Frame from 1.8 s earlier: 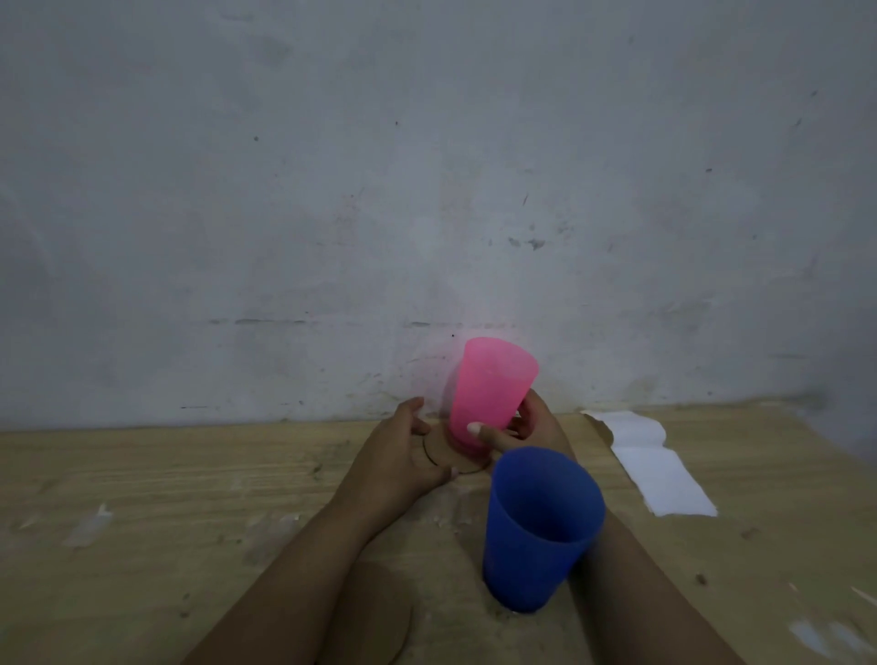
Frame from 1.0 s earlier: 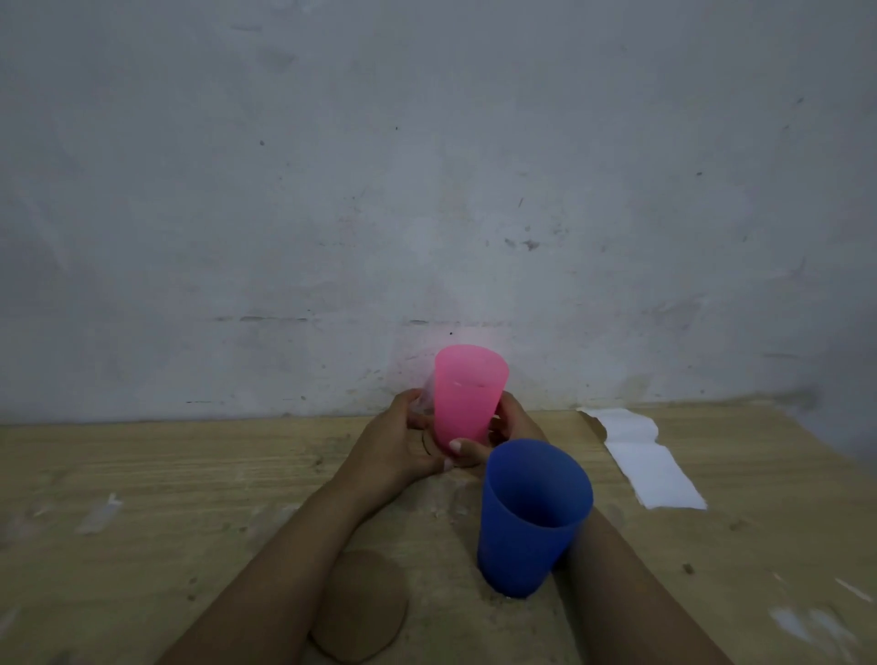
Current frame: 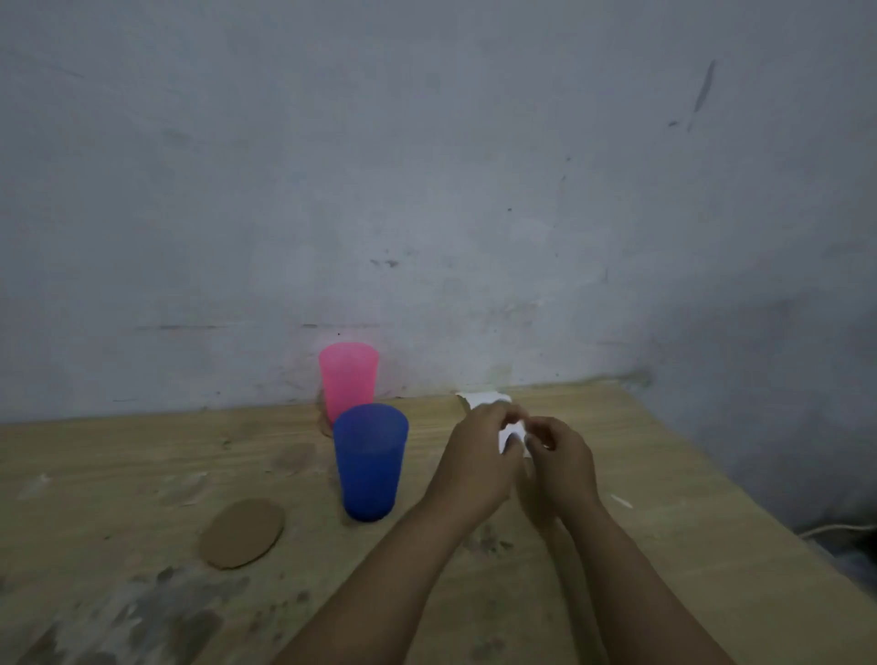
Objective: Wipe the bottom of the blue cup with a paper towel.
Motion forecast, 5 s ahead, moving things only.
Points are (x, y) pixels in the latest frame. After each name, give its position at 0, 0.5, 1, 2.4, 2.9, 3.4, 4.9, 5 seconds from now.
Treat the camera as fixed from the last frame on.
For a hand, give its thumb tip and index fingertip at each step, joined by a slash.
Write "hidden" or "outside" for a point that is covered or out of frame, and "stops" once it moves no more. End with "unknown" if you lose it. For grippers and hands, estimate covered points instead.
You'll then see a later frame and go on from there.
blue plastic cup: (370, 461) (370, 461) (370, 461) (370, 461) (370, 461) (372, 456) (356, 430) (355, 429)
white paper towel: (485, 400) (491, 402) (498, 397) (501, 438) (455, 472) (428, 470) (381, 489) (384, 487)
left hand: (516, 428)/(531, 406) (480, 411)/(472, 394) (480, 408)/(481, 388) (469, 402)/(496, 384) (324, 494)/(313, 450) (391, 487)/(357, 427) (372, 460)/(332, 407) (372, 458)/(329, 407)
right hand: (530, 440)/(524, 422) (511, 401)/(518, 386) (517, 402)/(514, 377) (512, 416)/(499, 391) (472, 485)/(468, 473) (444, 482)/(434, 502) (406, 480)/(382, 451) (410, 475)/(385, 450)

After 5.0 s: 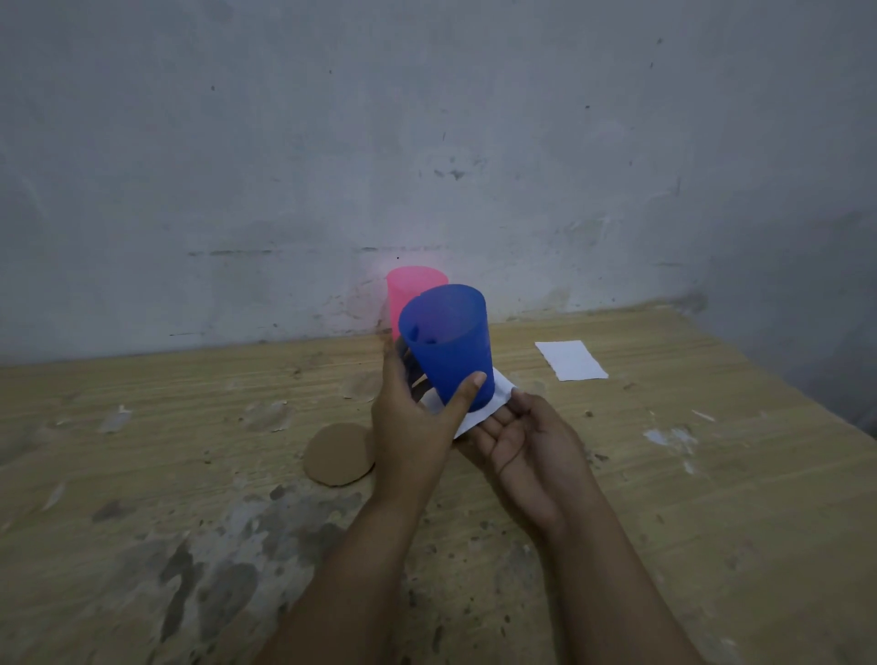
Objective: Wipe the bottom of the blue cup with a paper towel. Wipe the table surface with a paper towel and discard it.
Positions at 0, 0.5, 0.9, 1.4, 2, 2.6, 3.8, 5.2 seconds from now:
blue plastic cup: (451, 347) (460, 350) (384, 337) (315, 349) stops
white paper towel: (478, 406) (479, 411) (483, 396) (485, 391) (467, 403) (447, 416) (437, 406) (464, 432)
left hand: (482, 372)/(421, 324) (490, 376)/(436, 324) (405, 354)/(357, 307) (330, 373)/(283, 324) (420, 409)/(418, 375) (406, 400)/(408, 371) (406, 400)/(397, 372) (439, 554)/(432, 513)
right hand: (504, 394)/(471, 371) (505, 394)/(474, 379) (497, 399)/(488, 382) (501, 404)/(491, 379) (486, 403)/(470, 379) (468, 423)/(452, 402) (451, 414)/(438, 393) (459, 450)/(445, 412)

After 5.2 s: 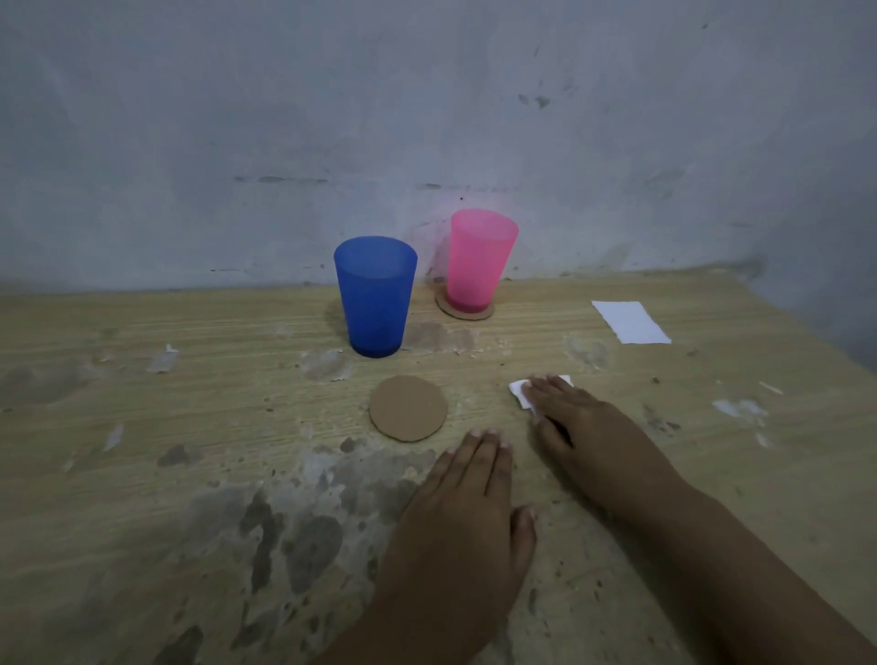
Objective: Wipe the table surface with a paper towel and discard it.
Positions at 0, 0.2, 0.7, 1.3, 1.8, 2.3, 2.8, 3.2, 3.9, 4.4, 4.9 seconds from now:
white paper towel: (536, 392) (534, 388) (508, 382) (535, 378) (508, 387) (525, 407) (540, 378) (548, 388) (539, 361) (558, 384) (541, 383)
left hand: (524, 516)/(502, 473) (520, 510)/(498, 466) (520, 501)/(489, 445) (521, 496)/(494, 434) (522, 500)/(493, 438) (525, 496)/(494, 429) (521, 497)/(484, 440) (523, 498)/(485, 433) (528, 495)/(483, 418) (528, 495)/(483, 412) (530, 497)/(485, 409)
right hand: (531, 411)/(514, 370) (514, 408)/(513, 365) (507, 403)/(488, 364) (535, 390)/(516, 362) (496, 412)/(483, 376) (541, 411)/(506, 396) (537, 393)/(519, 364) (555, 412)/(529, 374) (530, 378)/(521, 345) (555, 406)/(539, 367) (537, 406)/(524, 364)

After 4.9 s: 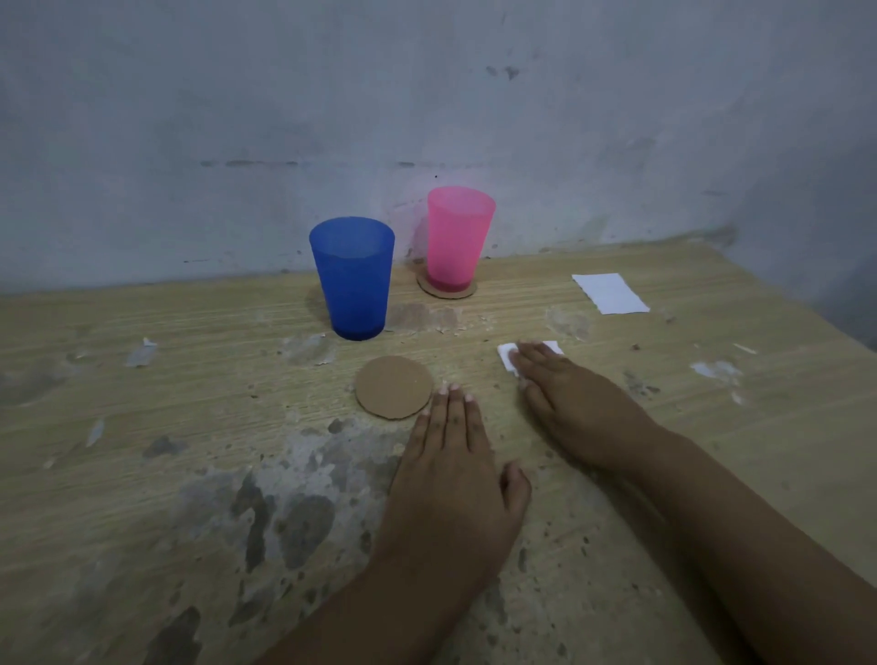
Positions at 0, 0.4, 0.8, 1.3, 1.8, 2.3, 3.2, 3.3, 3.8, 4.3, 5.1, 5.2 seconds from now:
white paper towel: (525, 355) (523, 328) (478, 371) (527, 362) (496, 382) (513, 401) (504, 404) (501, 403) (503, 378) (505, 359) (538, 363) (509, 377)
left hand: (518, 462)/(471, 383) (522, 459)/(475, 374) (505, 468)/(465, 421) (517, 460)/(468, 380) (498, 434)/(474, 366) (494, 397)/(506, 374) (488, 390)/(494, 391) (484, 385)/(484, 386) (520, 442)/(526, 403) (513, 441)/(512, 392) stops
right hand: (522, 377)/(508, 338) (517, 348)/(508, 315) (479, 403)/(455, 362) (520, 380)/(507, 343) (515, 385)/(496, 376) (530, 376)/(497, 383) (500, 410)/(492, 383) (502, 407)/(491, 391) (560, 379)/(559, 353) (521, 402)/(500, 366) (552, 398)/(546, 392) (519, 416)/(517, 420)

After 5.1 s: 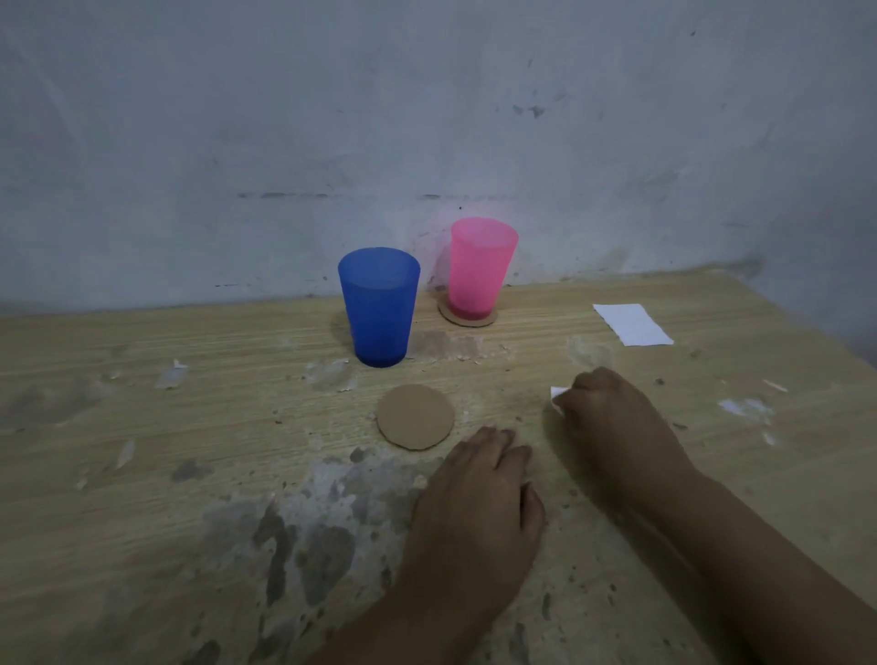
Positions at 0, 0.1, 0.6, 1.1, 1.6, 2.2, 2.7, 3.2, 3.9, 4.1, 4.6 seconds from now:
white paper towel: (559, 396) (530, 410) (504, 337) (552, 398) (485, 377) (518, 407) (548, 407) (530, 429) (515, 429) (504, 423) (507, 422)
left hand: (532, 476)/(532, 426) (531, 474)/(533, 422) (524, 467)/(525, 422) (526, 471)/(524, 424) (522, 469)/(522, 427) (522, 469)/(523, 425) (524, 462)/(523, 416) (523, 437)/(518, 391) (509, 437)/(521, 391) (507, 431)/(512, 394) (505, 419)/(518, 411)
right hand: (574, 433)/(567, 427) (540, 451)/(538, 456) (512, 339)/(507, 337) (565, 419)/(558, 420) (496, 376)/(490, 383) (528, 429)/(514, 419) (553, 412)/(548, 413) (541, 421)/(515, 426) (527, 422)/(503, 412) (507, 439)/(506, 393) (514, 439)/(503, 410)

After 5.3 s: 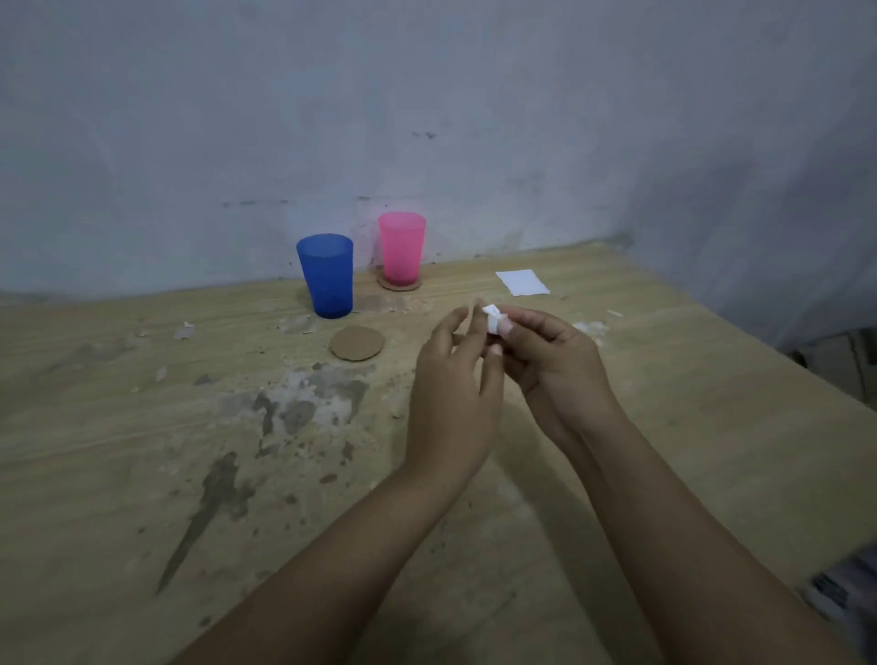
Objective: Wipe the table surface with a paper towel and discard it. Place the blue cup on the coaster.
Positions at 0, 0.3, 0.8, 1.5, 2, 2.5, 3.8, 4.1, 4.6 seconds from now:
white paper towel: (493, 319) (684, 404) outside hidden hidden hidden hidden hidden hidden
left hand: (496, 340)/(488, 299) (702, 468)/(683, 378) outside outside outside outside (312, 361)/(296, 302) (335, 350)/(313, 308) (370, 338)/(325, 302)
right hand: (499, 326)/(492, 312) (688, 407)/(682, 393) outside outside outside outside (356, 351)/(348, 303) (358, 329)/(357, 286) (340, 309)/(363, 270)

